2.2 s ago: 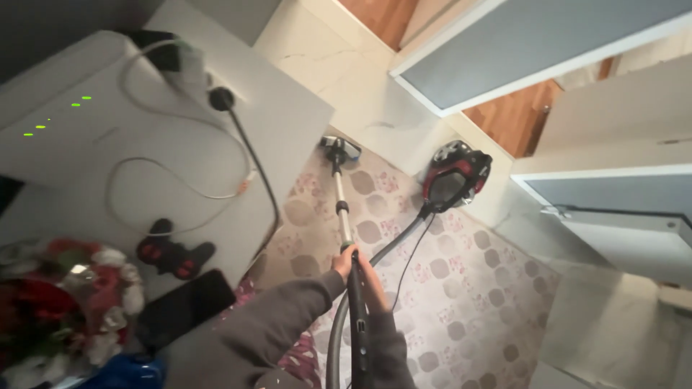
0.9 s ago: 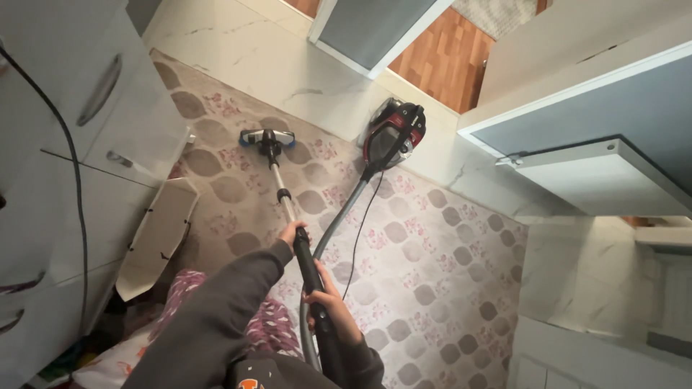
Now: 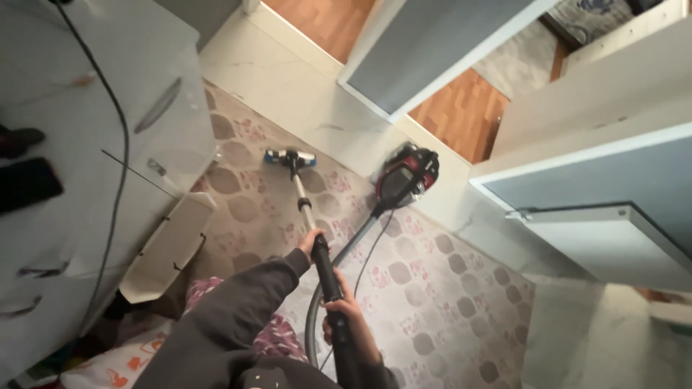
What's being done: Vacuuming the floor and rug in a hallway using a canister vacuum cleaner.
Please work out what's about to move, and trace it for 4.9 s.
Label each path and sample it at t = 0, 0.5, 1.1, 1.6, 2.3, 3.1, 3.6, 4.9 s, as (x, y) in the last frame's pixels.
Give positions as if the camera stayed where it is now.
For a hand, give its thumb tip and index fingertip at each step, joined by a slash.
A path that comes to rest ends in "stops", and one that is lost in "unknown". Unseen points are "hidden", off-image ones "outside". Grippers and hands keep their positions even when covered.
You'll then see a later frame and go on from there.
left hand: (324, 227)/(323, 234) (307, 209)/(310, 220) (303, 168)/(304, 175) (279, 123)/(280, 131) (282, 124)/(279, 132) (273, 129)/(263, 145) (272, 133)/(271, 151) (268, 116)/(264, 129)
right hand: (331, 305)/(336, 268) (290, 256)/(303, 231) (279, 209)/(297, 188) (247, 125)/(262, 116) (244, 135)/(261, 121) (217, 141)/(241, 124) (224, 134)/(244, 116) (212, 107)/(232, 94)

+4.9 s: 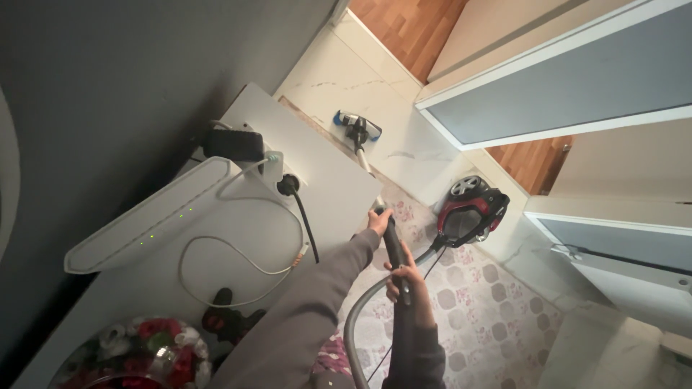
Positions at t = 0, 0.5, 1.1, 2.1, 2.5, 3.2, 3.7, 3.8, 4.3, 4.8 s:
left hand: (394, 209)/(380, 210) (397, 239)/(379, 240) (391, 226)/(375, 226) (387, 200)/(384, 212) (389, 212)/(390, 219) (386, 207)/(386, 210) (387, 210)/(379, 213) (387, 210)/(380, 213) (386, 222)/(377, 225) (378, 214)/(373, 219)
right hand: (399, 273)/(402, 240) (414, 314)/(413, 274) (400, 299)/(402, 261) (395, 266)/(396, 233) (402, 283)/(404, 249) (393, 279)/(398, 247) (401, 279)/(402, 246) (400, 279)/(401, 245) (399, 303)/(402, 267) (388, 295)/(391, 257)

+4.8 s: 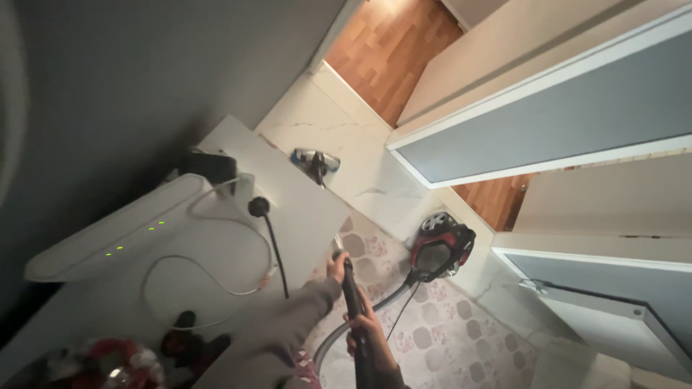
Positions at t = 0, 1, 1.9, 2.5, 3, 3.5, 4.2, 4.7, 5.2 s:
left hand: (348, 248)/(344, 253) (391, 274)/(385, 273) (420, 237)/(420, 243) (413, 220)/(414, 230) (405, 181)/(406, 189) (425, 201)/(423, 207) (461, 286)/(460, 292) (443, 266)/(443, 271) (431, 214)/(432, 222)
right hand: (354, 325)/(358, 287) (418, 348)/(419, 318) (458, 302)/(454, 274) (470, 275)/(461, 251) (442, 226)/(437, 205) (471, 250)/(463, 230) (523, 365)/(512, 337) (505, 339)/(495, 306) (481, 267)/(475, 239)

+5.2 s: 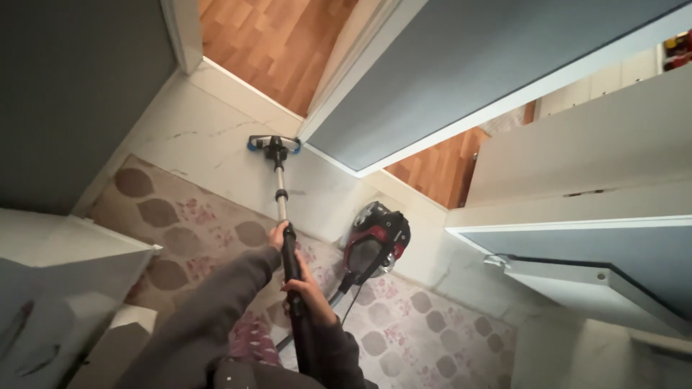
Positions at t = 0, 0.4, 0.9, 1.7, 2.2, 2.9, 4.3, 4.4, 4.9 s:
left hand: (287, 217)/(292, 227) (278, 220)/(284, 229) (283, 289)/(287, 295) (271, 229)/(277, 237) (248, 153)/(255, 160) (290, 190)/(300, 196) (246, 150)/(252, 154) (253, 155)/(260, 158) (323, 197)/(324, 200)
right hand: (285, 290)/(295, 249) (271, 297)/(284, 258) outside/(301, 350) (285, 307)/(285, 267) (257, 198)/(259, 171) (340, 234)/(325, 207) (280, 186)/(270, 157) (288, 189)/(278, 159) (369, 238)/(357, 210)

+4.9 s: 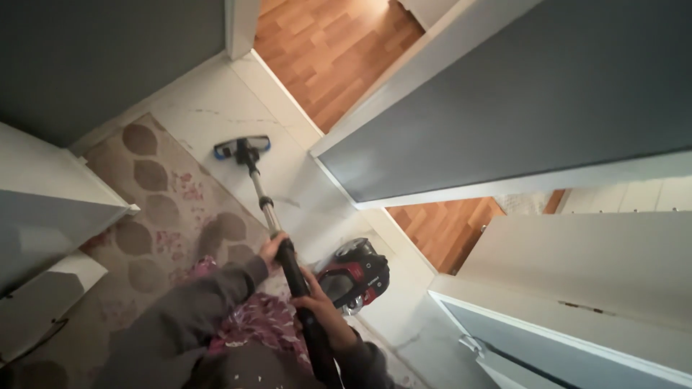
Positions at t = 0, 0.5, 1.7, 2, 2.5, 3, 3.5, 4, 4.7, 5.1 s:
left hand: (286, 233)/(287, 236) (280, 213)/(278, 215) (257, 165)/(256, 169) (282, 208)/(276, 208) (296, 224)/(285, 223) (244, 170)/(244, 175) (236, 177)/(239, 182) (300, 253)/(288, 252) (312, 271)/(306, 267) (274, 207)/(270, 202)
right hand: (293, 303)/(297, 265) (286, 275)/(290, 243) (256, 216)/(262, 190) (291, 279)/(295, 246) (306, 299)/(308, 265) (231, 236)/(242, 200) (214, 242)/(231, 205) (305, 344)/(311, 304) (324, 366)/(326, 322) (277, 283)/(284, 243)

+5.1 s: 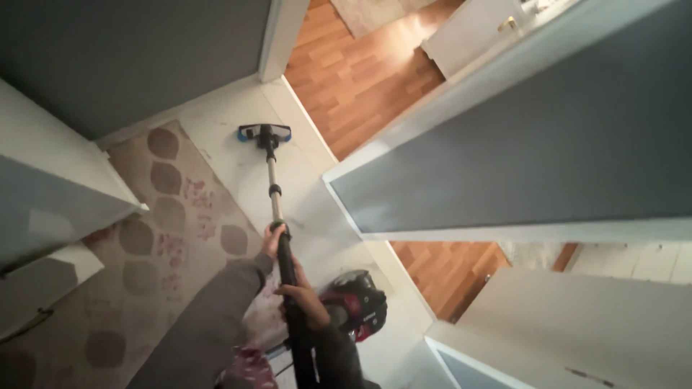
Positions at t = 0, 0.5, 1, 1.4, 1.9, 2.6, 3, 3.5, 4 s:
left hand: (285, 218)/(281, 214) (277, 191)/(274, 189) (304, 262)/(297, 255) (343, 311)/(330, 304) (317, 290)/(314, 286) (271, 191)/(264, 192) (292, 210)/(283, 209) (289, 188)/(279, 188) (292, 191)/(283, 192)
right hand: (278, 292)/(290, 253) (271, 251)/(282, 218) (318, 344)/(319, 304) outside/(376, 372) (344, 379)/(342, 342) (276, 248)/(281, 217) (300, 267)/(303, 238) (299, 238)/(300, 212) (306, 233)/(307, 208)

